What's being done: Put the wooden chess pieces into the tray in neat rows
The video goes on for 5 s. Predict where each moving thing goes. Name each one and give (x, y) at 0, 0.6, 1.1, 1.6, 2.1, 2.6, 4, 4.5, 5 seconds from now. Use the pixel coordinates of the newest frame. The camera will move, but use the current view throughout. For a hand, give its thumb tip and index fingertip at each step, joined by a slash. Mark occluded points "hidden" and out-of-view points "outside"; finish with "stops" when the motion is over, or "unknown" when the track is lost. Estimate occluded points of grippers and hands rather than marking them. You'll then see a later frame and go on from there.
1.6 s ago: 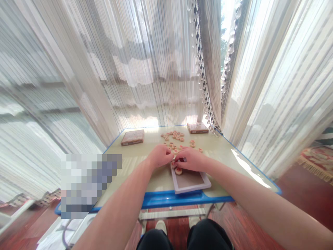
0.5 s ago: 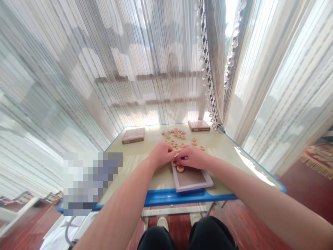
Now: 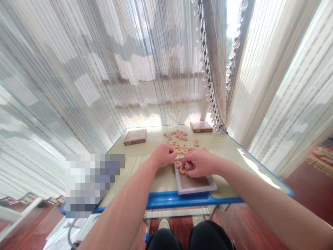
left hand: (174, 154)/(167, 157) (174, 154)/(167, 158) (173, 154)/(167, 158) (174, 154)/(168, 158) (175, 154)/(168, 158) (174, 152)/(168, 158) (163, 154)/(171, 141) (165, 146)/(171, 145) (164, 141)/(170, 141)
right hand: (188, 172)/(186, 170) (182, 175)/(182, 170) (183, 174)/(182, 170) (183, 175)/(182, 168) (181, 174)/(183, 170) (187, 145)/(194, 153) (196, 144)/(191, 145) (194, 146)/(190, 145) (193, 141)/(190, 140)

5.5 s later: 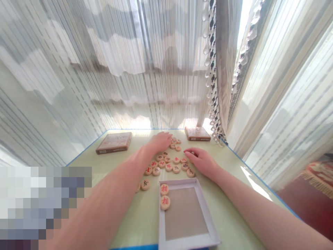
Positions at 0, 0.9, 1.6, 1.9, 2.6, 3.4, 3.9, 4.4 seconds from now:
shallow white cardboard tray: (185, 212) (185, 212) (185, 212) (185, 212) (185, 212) (192, 217) stops
round wooden chess piece, red character: hidden hidden (185, 148) (184, 149) (179, 196) (168, 188) stops
left hand: (172, 139)/(174, 137) (174, 141)/(174, 141) (184, 150)/(189, 145) (183, 152)/(189, 148) (163, 164)/(162, 165) (162, 185)/(158, 190) stops
right hand: (187, 152)/(185, 152) (187, 151)/(186, 157) (187, 152)/(185, 147) (184, 155)/(183, 150) (184, 202)/(183, 197) (169, 195)/(170, 189) stops

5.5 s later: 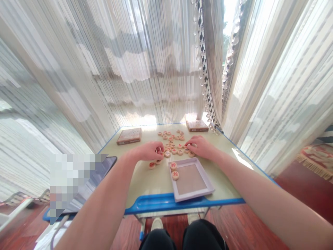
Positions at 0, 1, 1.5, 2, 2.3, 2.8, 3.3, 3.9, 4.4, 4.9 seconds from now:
round wooden chess piece, red character: (152, 165) (152, 165) (152, 165) (152, 165) (152, 165) (152, 165) (150, 165) (161, 151) (163, 149) hidden
left hand: (161, 158)/(162, 153) (165, 148)/(163, 150) (166, 147)/(168, 142) (169, 148)/(171, 149) (167, 146)/(169, 145) (159, 144)/(164, 142) (152, 169)/(150, 162) (159, 151)/(162, 148) (164, 151)/(164, 150) (167, 146)/(164, 145)

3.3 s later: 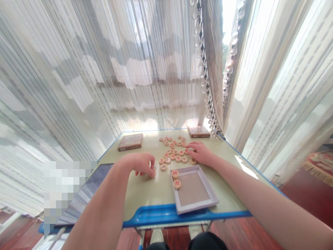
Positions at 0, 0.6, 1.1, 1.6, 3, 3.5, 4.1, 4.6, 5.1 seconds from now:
shallow white cardboard tray: (193, 188) (193, 188) (193, 188) (193, 188) (192, 184) (191, 180) (192, 181) stops
round wooden chess piece, red character: (152, 172) (163, 157) (164, 156) hidden (184, 171) (184, 170) (179, 173) stops
left hand: (154, 177)/(152, 170) (161, 158)/(163, 155) (166, 158)/(166, 157) (169, 153)/(166, 152) (172, 167)/(171, 169) (171, 164)/(170, 166) (176, 164)/(172, 167) stops
right hand: (188, 151)/(185, 148) (194, 155)/(185, 151) (190, 151)/(185, 151) (188, 149)/(185, 147) (186, 174)/(183, 171) (186, 173)/(186, 170) (182, 175)/(179, 170) (181, 176)/(178, 172) (183, 172)/(178, 169)

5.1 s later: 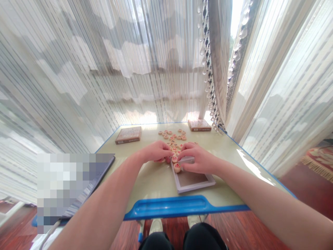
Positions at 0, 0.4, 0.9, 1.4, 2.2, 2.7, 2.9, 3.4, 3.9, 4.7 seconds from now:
round wooden chess piece, red character: hidden hidden hidden hidden (178, 134) (181, 150) (186, 155) (187, 170) (185, 171) (182, 174)
left hand: (175, 155)/(171, 160) (173, 155)/(171, 160) (165, 142)/(166, 146) (170, 132)/(172, 133) (183, 135)/(180, 133) (185, 152)/(178, 145) (186, 153)/(182, 148) (170, 148)/(166, 156) (171, 151)/(167, 161) (173, 152)/(173, 157)
right hand: (182, 165)/(177, 162) (185, 162)/(178, 163) (186, 153)/(181, 152) (184, 153)/(184, 154) (187, 143)/(186, 139) (184, 155)/(182, 150) (189, 159)/(186, 154) (190, 173)/(187, 170) (190, 173)/(187, 171) (185, 175)/(185, 174)

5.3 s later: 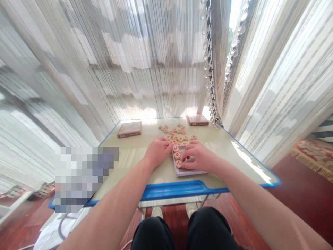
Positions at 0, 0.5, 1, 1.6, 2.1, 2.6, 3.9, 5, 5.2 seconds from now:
left hand: (173, 144)/(172, 151) (173, 145)/(172, 151) (173, 145)/(172, 151) (167, 141)/(169, 142) (160, 142)/(164, 141) (165, 135)/(163, 138) (165, 131)/(171, 128) (169, 139)/(169, 141) (171, 141)/(172, 144)
right hand: (180, 166)/(183, 165) (180, 167)/(180, 165) (180, 166)/(179, 163) (194, 142)/(191, 139) (189, 132)/(185, 132) (185, 137)/(184, 137) (186, 136)/(187, 135) (188, 157)/(186, 153) (186, 156)/(189, 155)

